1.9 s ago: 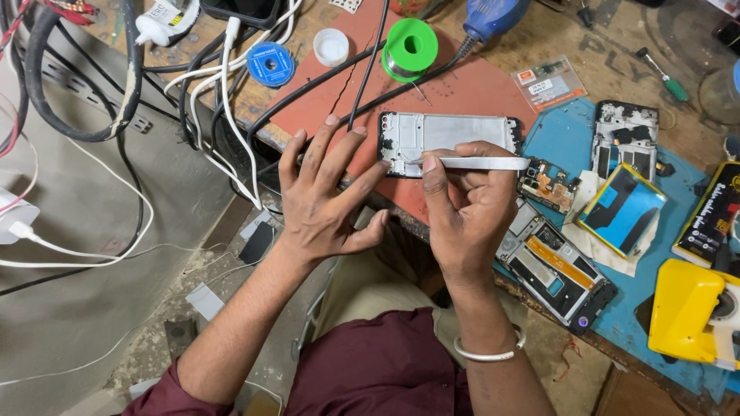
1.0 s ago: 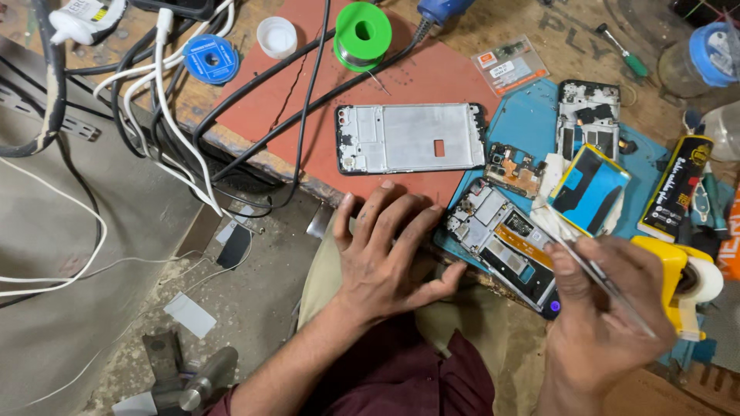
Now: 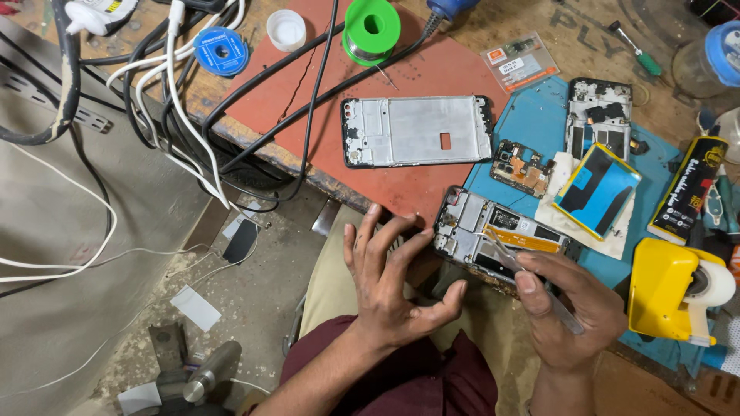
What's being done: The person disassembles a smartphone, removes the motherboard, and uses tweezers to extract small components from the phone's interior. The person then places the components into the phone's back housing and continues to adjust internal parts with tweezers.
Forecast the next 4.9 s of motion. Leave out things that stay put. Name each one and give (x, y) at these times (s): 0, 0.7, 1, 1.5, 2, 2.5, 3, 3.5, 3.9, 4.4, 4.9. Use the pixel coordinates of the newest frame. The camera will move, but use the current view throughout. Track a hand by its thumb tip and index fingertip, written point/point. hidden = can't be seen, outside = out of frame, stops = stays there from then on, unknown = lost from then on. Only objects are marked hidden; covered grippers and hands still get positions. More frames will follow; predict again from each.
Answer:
curved metal tweezers: (532, 283) (478, 250) (494, 261) (508, 273) (507, 271) (510, 299) (506, 293) (506, 296) (504, 288) (503, 295) (630, 320)
opened phone chassis with orange flex cable: (506, 239) (494, 235) (494, 235) (494, 235) (494, 235) (497, 239) (497, 241) (497, 241) (496, 241) (498, 241) (419, 241)
left hand: (460, 281)/(428, 232) (384, 203)/(351, 156) (369, 205)/(351, 155) (358, 188)/(348, 158) (361, 207)/(345, 151) (447, 280)/(423, 189) (451, 280)/(404, 180) (459, 283)/(406, 180) (454, 284)/(410, 182) (468, 293)/(397, 167) (392, 274)/(344, 167)
right hand: (525, 270)/(532, 255) (459, 253)/(478, 224) (472, 260)/(495, 235) (487, 269)/(504, 248) (485, 264)/(502, 244) (473, 286)/(488, 267) (467, 286)/(481, 261) (470, 284)/(485, 263) (475, 275)/(492, 255) (471, 270)/(493, 261) (614, 317)/(639, 317)

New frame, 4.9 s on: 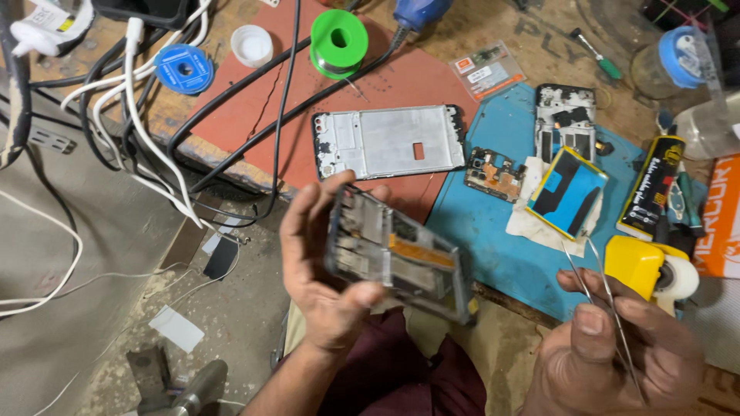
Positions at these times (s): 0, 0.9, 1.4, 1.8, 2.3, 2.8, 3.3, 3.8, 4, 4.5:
curved metal tweezers: (608, 318) (548, 291) (564, 306) (591, 345) (526, 264) (539, 223) (486, 213) (519, 216) (527, 218) (524, 234)
opened phone chassis with orange flex cable: (399, 254) (389, 310) (407, 352) (409, 366) (387, 342) (364, 221) (325, 201) (317, 209) stops
left hand: (373, 291)/(320, 181) (365, 231)/(428, 214) (382, 264)/(450, 254) (398, 272)/(463, 266) (403, 247)/(438, 246) (262, 255)/(378, 207) (246, 224)/(317, 123) (369, 254)/(359, 142) (353, 249)/(315, 142) (363, 250)/(291, 148)
right hand: (593, 316)/(617, 315) (531, 286)/(541, 256) (538, 314)/(559, 278) (559, 339)/(565, 299) (500, 275)/(492, 245) (517, 206)/(529, 178) (471, 213)/(478, 187) (470, 212)/(493, 197) (474, 215)/(517, 186) (467, 234)/(505, 203)

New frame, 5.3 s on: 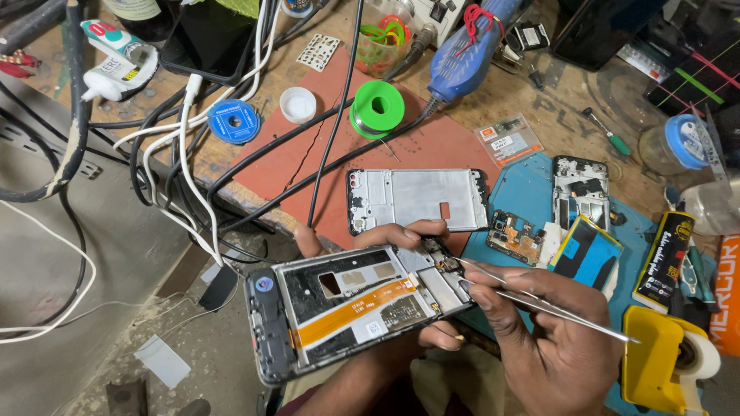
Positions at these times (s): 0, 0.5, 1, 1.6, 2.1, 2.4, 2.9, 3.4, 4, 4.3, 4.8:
curved metal tweezers: (543, 304) (563, 297) (553, 306) stops
opened phone chassis with orange flex cable: (356, 304) (385, 339) (379, 336) stops
left hand: (450, 343)/(309, 230) (503, 388)/(415, 258) (434, 347)/(348, 241) (354, 252)/(415, 264) (411, 320)/(362, 251) (360, 255)/(416, 268) (357, 269)/(395, 257) (355, 246)/(414, 271) (377, 284)/(383, 247) (369, 277)/(380, 241) (426, 324)/(362, 252)

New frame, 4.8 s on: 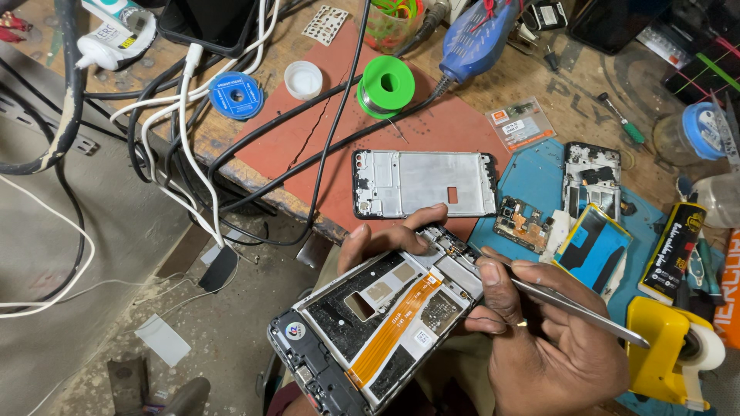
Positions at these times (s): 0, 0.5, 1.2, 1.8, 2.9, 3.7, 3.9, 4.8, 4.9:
curved metal tweezers: (557, 300) (558, 302) (560, 306) (570, 305) (559, 314) (550, 308) (548, 311) (493, 330) (488, 333)
opened phone chassis with orange flex cable: (380, 318) (381, 318) (380, 317) (362, 295) (363, 300) (359, 299) (359, 298) (339, 296) (337, 295)
left hand: (429, 310)/(366, 235) (387, 282)/(368, 225) (387, 291)/(363, 232) (440, 330)/(328, 195) (443, 321)/(331, 198) (439, 320)/(333, 197) (434, 315)/(333, 198) (395, 319)/(314, 197) (390, 322)/(316, 198)
right hand: (492, 272)/(519, 268) (496, 272)/(524, 267) (494, 277)/(521, 270) (505, 284)/(541, 269) (498, 290)/(529, 275) (491, 287)/(520, 275) (489, 287)/(518, 275) (455, 301)/(474, 286) (454, 305)/(473, 293)

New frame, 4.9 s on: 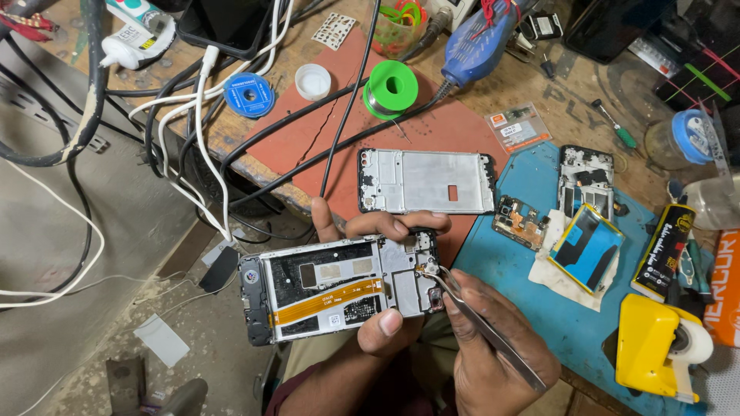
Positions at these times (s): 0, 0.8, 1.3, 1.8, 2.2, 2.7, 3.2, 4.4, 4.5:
curved metal tweezers: (486, 328) (589, 363) (545, 298) (550, 298) (546, 298) (547, 281) (545, 253) (595, 260) (613, 279)
opened phone chassis with orange flex cable: (341, 287) (346, 278) (360, 254) (360, 255) (360, 253) (359, 252) (360, 223) (380, 204) (386, 206)
left hand: (392, 312)/(321, 194) (391, 307)/(335, 180) (367, 305)/(378, 170) (373, 304)/(381, 169) (371, 301)/(377, 167) (374, 301)/(377, 167) (350, 253)/(378, 157) (337, 182)/(411, 164) (341, 185)/(417, 173)
right hand: (453, 301)/(471, 289) (527, 319)/(530, 306) (459, 295)/(511, 290) (467, 285)/(514, 280) (461, 295)/(508, 284) (465, 280)/(507, 274) (464, 264)/(506, 259) (491, 263)/(539, 250) (502, 292)/(553, 270)

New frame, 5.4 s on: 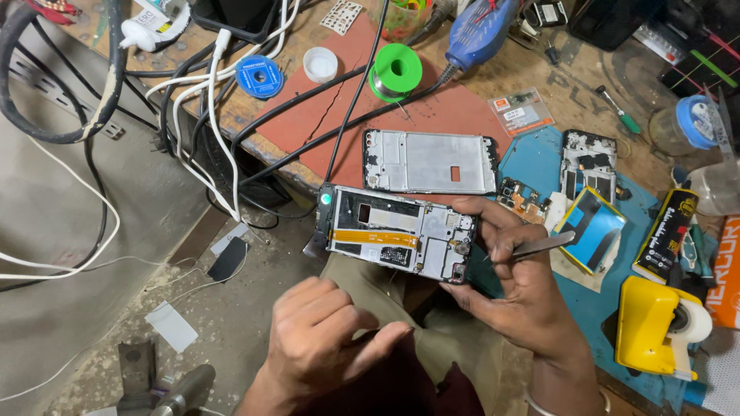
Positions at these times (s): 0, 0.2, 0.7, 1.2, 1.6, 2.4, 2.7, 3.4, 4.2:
curved metal tweezers: (538, 246) (508, 253) (616, 269) (516, 275) (497, 269) (501, 275) (503, 274) (500, 269) (494, 276)
opened phone chassis with orange flex cable: (393, 235) (389, 236) (382, 219) stops
left hand: (399, 327)/(367, 315) (444, 284)/(411, 208) (454, 234)/(429, 186) (458, 235)/(427, 180) (456, 232)/(427, 180) (446, 237)/(435, 211) (446, 238)/(432, 212) stops
right hand: (447, 287)/(499, 249) (449, 285)/(481, 254) (568, 267)/(559, 259) (501, 263)/(508, 247) (480, 254)/(499, 242) (484, 259)/(499, 248) (488, 256)/(502, 249) (480, 252)/(496, 248) (473, 256)/(488, 259)

